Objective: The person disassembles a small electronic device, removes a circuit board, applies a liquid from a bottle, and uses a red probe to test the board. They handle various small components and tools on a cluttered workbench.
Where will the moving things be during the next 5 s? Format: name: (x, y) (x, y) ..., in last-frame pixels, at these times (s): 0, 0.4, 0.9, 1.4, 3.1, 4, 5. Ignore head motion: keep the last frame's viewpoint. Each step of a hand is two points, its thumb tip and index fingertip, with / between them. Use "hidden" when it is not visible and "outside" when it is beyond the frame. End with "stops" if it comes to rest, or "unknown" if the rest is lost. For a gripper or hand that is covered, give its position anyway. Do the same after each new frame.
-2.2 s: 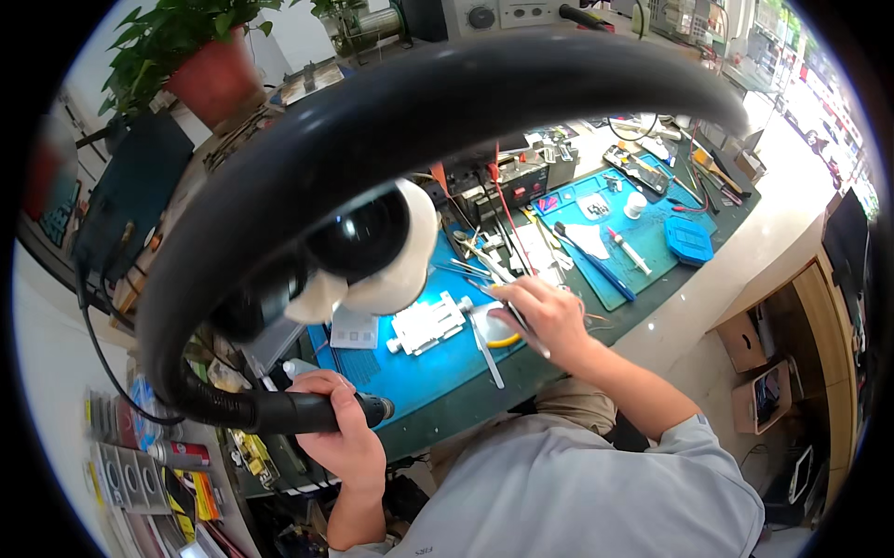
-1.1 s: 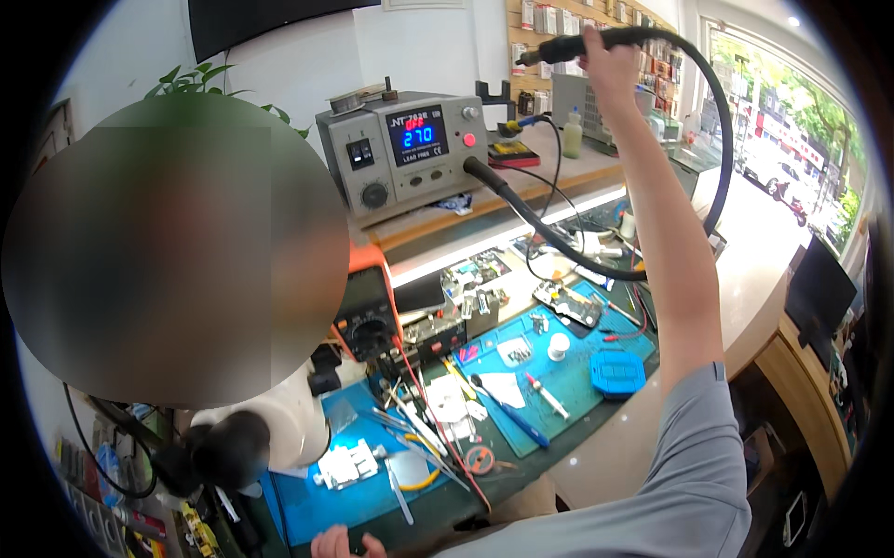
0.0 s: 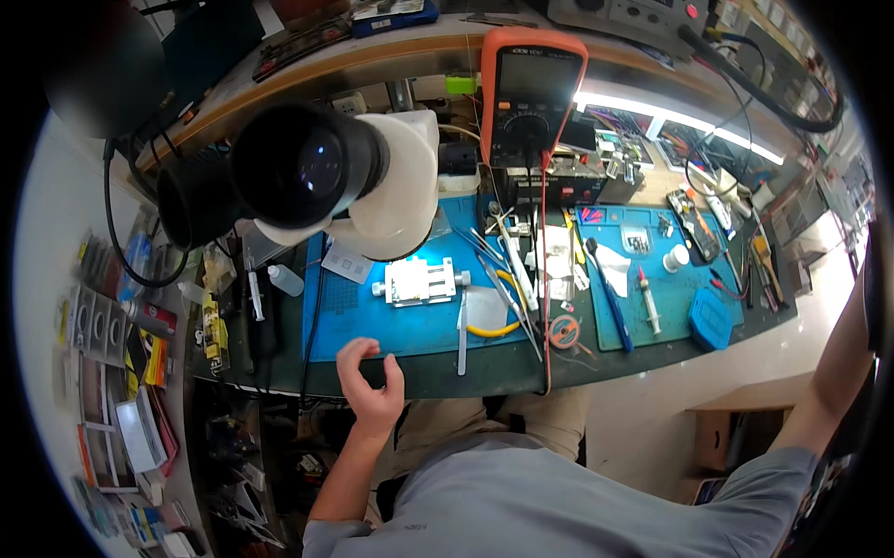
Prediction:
silver tweezers: (518, 272) (518, 272) (509, 264) (474, 371) (425, 354) (416, 373) (507, 269)
left hand: (383, 360)/(368, 348) (345, 297)/(340, 280) (323, 295)/(312, 272) (313, 290)/(296, 265) (313, 298)/(289, 271) (267, 305)/(244, 287) (381, 310)/(368, 235)

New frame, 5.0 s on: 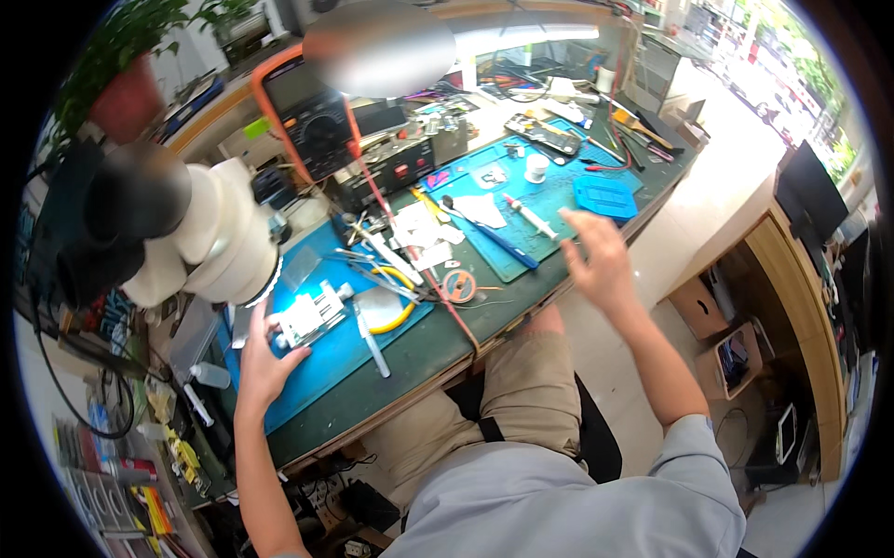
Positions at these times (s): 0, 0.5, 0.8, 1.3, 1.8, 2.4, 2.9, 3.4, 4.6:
metal clamp fixture with circuit board: (310, 315) (313, 334) (318, 344) (288, 449) (371, 385) (590, 286) (598, 203) (561, 206) (584, 204)
blue octagonal case: (605, 197) (604, 205) (608, 195) (329, 321) (309, 320) stops
left hand: (305, 354)/(264, 293) (317, 378)/(260, 334) (326, 385)/(261, 351) (298, 486)/(237, 460) (385, 440)/(284, 399) (570, 337)/(504, 272) (569, 243)/(536, 180) (545, 242)/(508, 189) (576, 296)/(575, 268)
right hand: (565, 248)/(568, 212) (619, 242)/(596, 180) (627, 233)/(599, 165) (366, 355)/(317, 285) (394, 295)/(381, 349) (612, 238)/(587, 271) (620, 209)/(594, 190) (575, 228)/(562, 188) (601, 222)/(590, 180)

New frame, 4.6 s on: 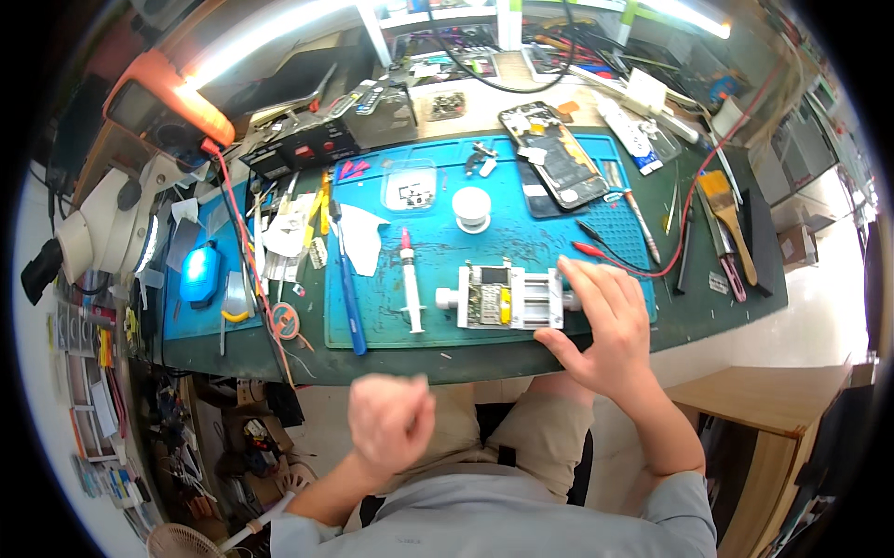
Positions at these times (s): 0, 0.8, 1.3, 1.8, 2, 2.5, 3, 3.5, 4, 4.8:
metal clamp fixture with circuit board: (510, 299) (497, 272) (488, 289) stops
white syringe with pink tip: (411, 283) (183, 340) (183, 316) stops
small white jar: (472, 209) (472, 209) (472, 209) (447, 209) (441, 227) hidden hidden hidden hidden hidden
left hand: (428, 397)/(422, 378) (199, 359)/(174, 349) (174, 331)/(154, 330) (382, 265)/(354, 188) (441, 266)/(438, 198) (387, 189)/(327, 119) (359, 175)/(292, 111) (365, 192)/(356, 145) (393, 214)/(377, 138) (431, 325)/(441, 220)
right hand: (540, 330)/(566, 260) (539, 305)/(538, 231) (524, 331)/(532, 250) (450, 239)/(447, 192) (429, 257)/(438, 205) (441, 8)/(455, 7) (431, 3)/(434, 0) (419, 30)/(431, 16) (621, 257)/(627, 235) (539, 325)/(531, 248)

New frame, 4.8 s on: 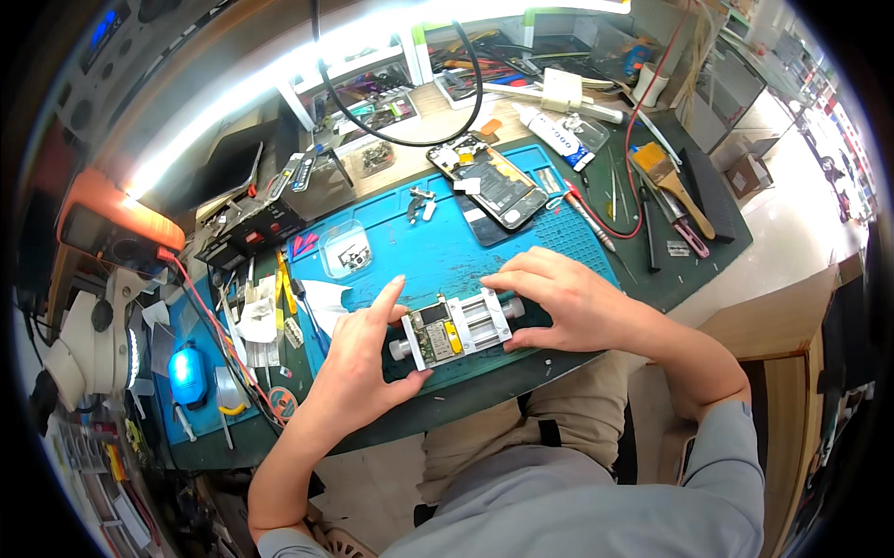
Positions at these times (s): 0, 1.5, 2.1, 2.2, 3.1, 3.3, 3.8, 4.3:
metal clamp fixture with circuit board: (457, 328) (443, 311) (441, 309) (441, 309) (441, 309) (444, 312) (441, 320) (441, 320)
left hand: (417, 376)/(399, 279) (413, 368)/(368, 276) (268, 280)/(276, 274) (285, 281)/(290, 273) (400, 368)/(374, 308) (398, 378)/(373, 309) (402, 373)/(389, 306) (402, 371)/(390, 307)
right hand: (517, 348)/(489, 282) (471, 222)/(471, 217) (477, 203)/(480, 195) (478, 201)/(480, 193) (494, 317)/(478, 246) (502, 340)/(479, 271) (502, 334)/(487, 279) (503, 329)/(482, 279)

